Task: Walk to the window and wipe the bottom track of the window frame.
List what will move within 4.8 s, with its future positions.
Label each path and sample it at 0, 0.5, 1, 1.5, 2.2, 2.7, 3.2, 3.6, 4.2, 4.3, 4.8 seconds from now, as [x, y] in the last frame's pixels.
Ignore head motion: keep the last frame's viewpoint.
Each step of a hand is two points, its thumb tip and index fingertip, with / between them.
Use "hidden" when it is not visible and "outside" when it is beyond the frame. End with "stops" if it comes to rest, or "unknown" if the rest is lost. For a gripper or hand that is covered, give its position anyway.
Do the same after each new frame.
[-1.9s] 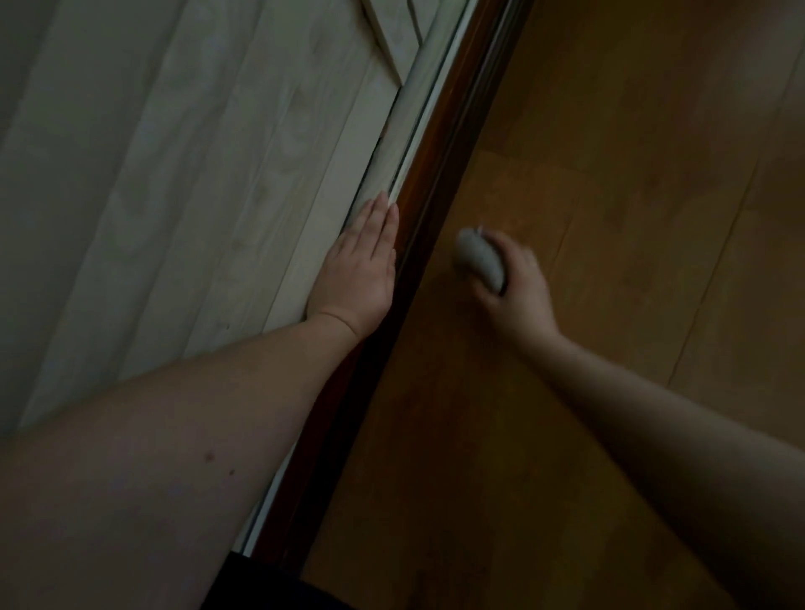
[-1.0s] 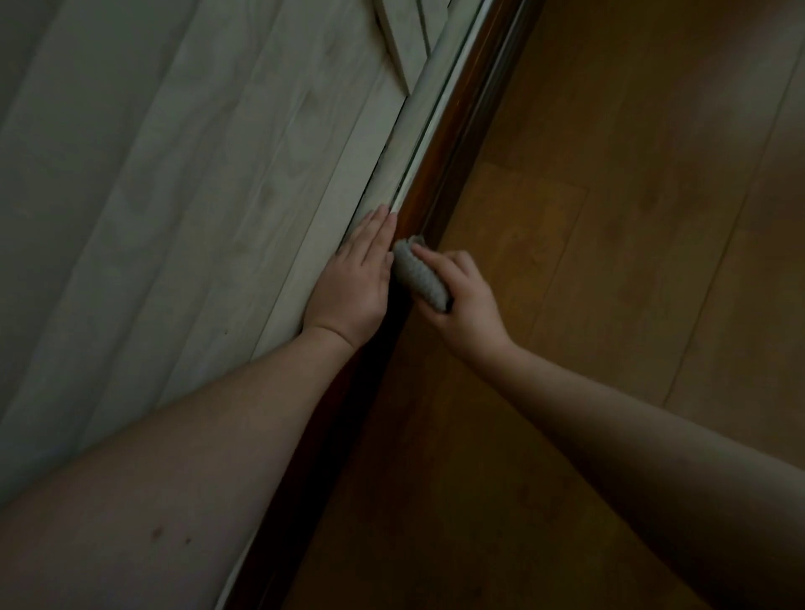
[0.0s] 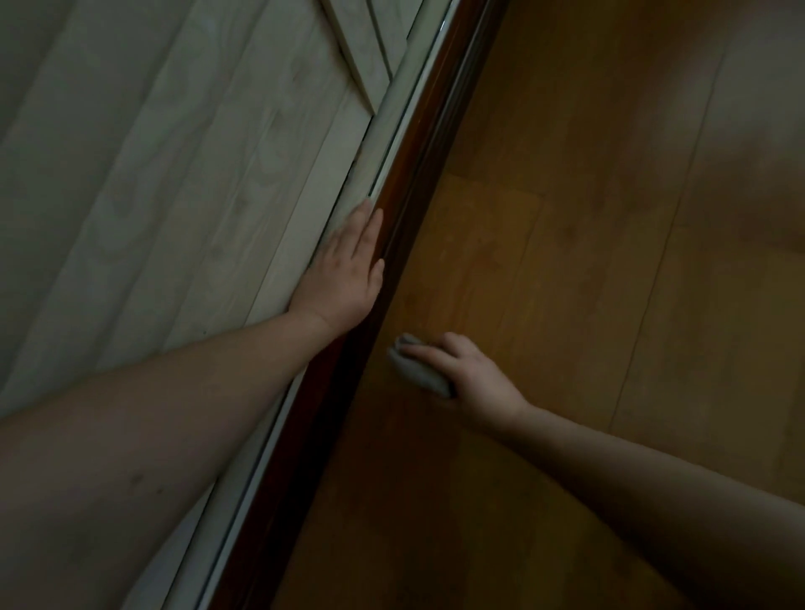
folded gray cleaning cloth: [419, 366] [521, 273] [497, 157] [521, 145] [527, 94] [506, 36] [474, 114] [445, 209] [534, 30] [514, 6] [480, 96]
left hand: [382, 257]/[373, 207] [425, 148]/[416, 101] [424, 150]/[410, 107] [417, 147]/[409, 101] [421, 147]/[411, 106] [418, 148]/[409, 111] stops
right hand: [423, 390]/[404, 339] [518, 296]/[517, 243] [490, 174]/[501, 132] [507, 155]/[521, 121] [520, 106]/[537, 69] [503, 51]/[513, 17] [467, 135]/[477, 90] [441, 230]/[439, 184] [523, 44]/[544, 9] [508, 20]/outside [474, 111]/[484, 79]

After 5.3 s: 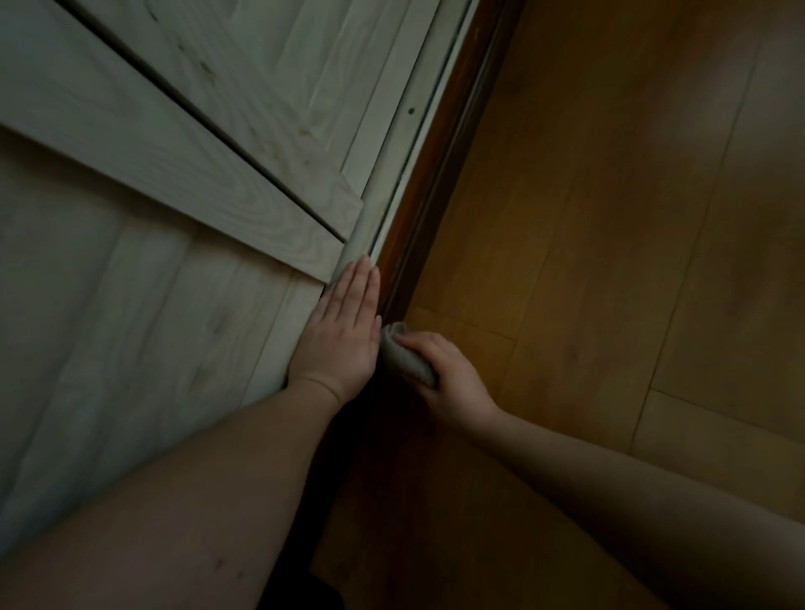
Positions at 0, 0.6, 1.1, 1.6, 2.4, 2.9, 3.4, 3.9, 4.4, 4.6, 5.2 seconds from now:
folded gray cleaning cloth: [406, 355] [469, 118] [417, 304] [378, 414] [537, 478] outside hidden outside [680, 41] [620, 58] outside
left hand: [379, 315]/[368, 266] [375, 319]/[368, 270] [380, 317]/[371, 269] [379, 320]/[368, 266] [395, 333]/[368, 277] [321, 444]/[336, 302] [445, 334]/[417, 158] [445, 120]/[444, 31] [444, 129]/[423, 77] [452, 133]/[426, 88] [445, 148]/[428, 104]
right hand: [408, 378]/[394, 335] [465, 141]/[477, 95] [425, 333]/[414, 280] [383, 437]/[369, 385] [525, 518]/[520, 438] unknown

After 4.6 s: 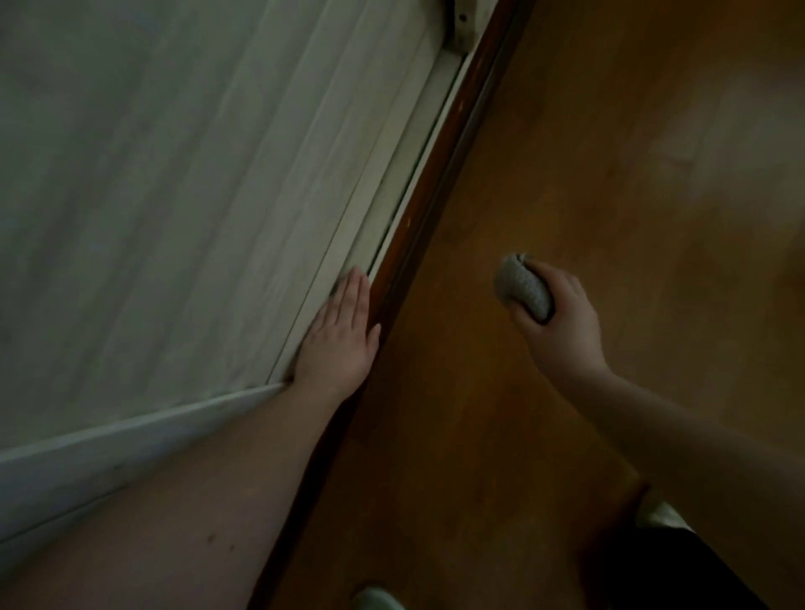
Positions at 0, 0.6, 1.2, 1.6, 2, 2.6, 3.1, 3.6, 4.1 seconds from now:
folded gray cleaning cloth: [523, 288] [487, 142] [433, 268] [395, 355] [445, 327] [481, 150] [421, 284] [387, 380] [490, 144]
right hand: [510, 303]/[526, 261] [478, 155]/[494, 124] [427, 290]/[439, 251] [387, 376]/[400, 333] [443, 347]/[442, 309] [473, 166]/[487, 134] [418, 308]/[420, 268] [393, 400]/[374, 368] [481, 162]/[497, 125]

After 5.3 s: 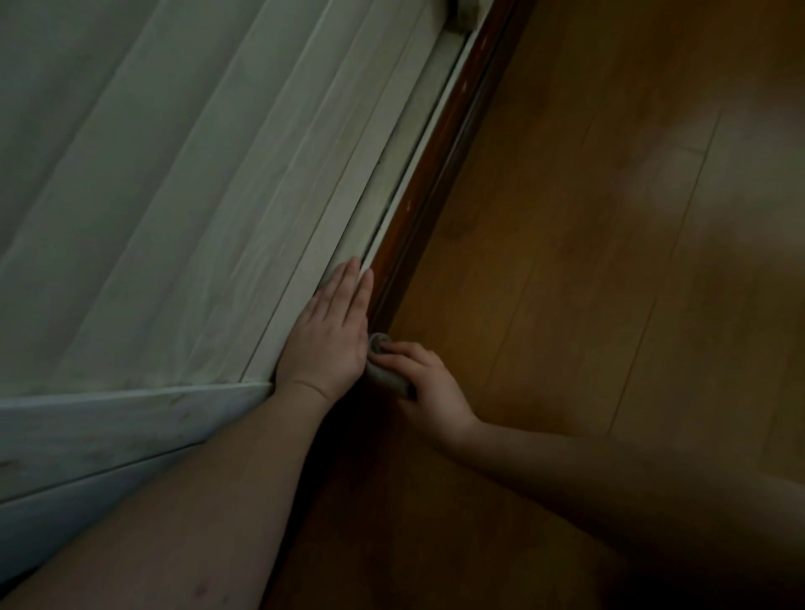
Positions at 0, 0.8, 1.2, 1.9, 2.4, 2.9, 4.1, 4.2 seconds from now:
folded gray cleaning cloth: [387, 369] [561, 212] outside outside [656, 24] [562, 32] [466, 206] [471, 204]
left hand: [365, 321]/[361, 269] [398, 344]/[388, 298] [434, 212]/[448, 133] [479, 51]/outside [468, 100]/[456, 63] [469, 112]/[461, 71] [462, 116]/[463, 65] [462, 114]/[463, 64]
right hand: [392, 390]/[371, 352] [546, 231]/[557, 182] outside outside [644, 36]/[655, 2] [555, 50]/[568, 17] [466, 225]/[463, 185] [471, 221]/[463, 182]

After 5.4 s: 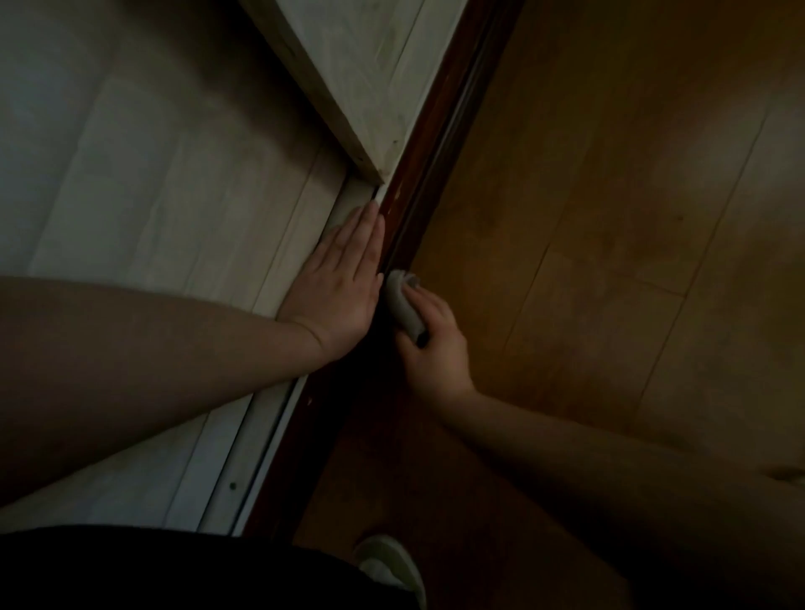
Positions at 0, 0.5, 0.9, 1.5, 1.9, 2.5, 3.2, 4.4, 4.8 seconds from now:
folded gray cleaning cloth: [405, 306] [480, 251] [498, 51] [421, 249] [403, 341] [514, 256] [551, 84] [477, 130] [481, 135]
left hand: [382, 269]/[373, 214] [382, 270]/[371, 214] [380, 269]/[371, 218] [381, 271]/[374, 220] [423, 256]/[431, 209] [452, 143]/[458, 63] [434, 125]/[451, 49] [456, 92]/[462, 19] [450, 84]/outside
right hand: [398, 333]/[403, 282] [474, 268]/[488, 235] [494, 75]/[507, 29] [422, 281]/[414, 231] [393, 354]/[382, 302] [503, 284]/[509, 229] [535, 102]/[561, 62] [471, 168]/[489, 110] [466, 161]/[489, 109]

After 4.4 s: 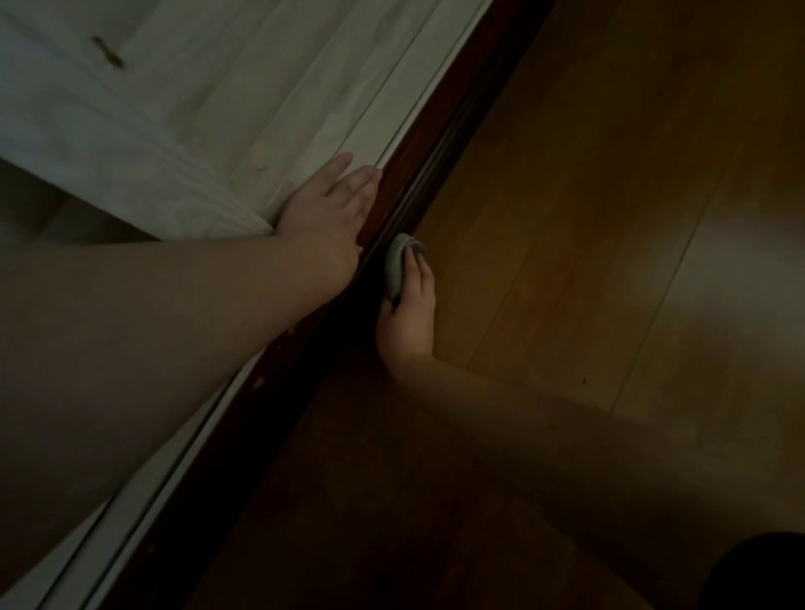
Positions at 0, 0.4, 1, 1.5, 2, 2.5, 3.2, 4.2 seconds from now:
folded gray cleaning cloth: [399, 264] [403, 269] [405, 270] [406, 282] [471, 132] [393, 283] [484, 121] [368, 304]
left hand: [366, 240]/[378, 179] [367, 228]/[390, 156] [358, 247]/[373, 183] [356, 249]/[375, 188] [353, 255]/[374, 192] [350, 252]/[372, 190] [355, 255]/[378, 191] [353, 239]/[371, 187]
right hand: [391, 298]/[412, 248] [387, 291]/[413, 247] [392, 281]/[411, 249] [400, 293]/[407, 262] [464, 153]/[476, 119] [380, 301]/[385, 259] [479, 132]/[491, 100] [363, 325]/[361, 284]

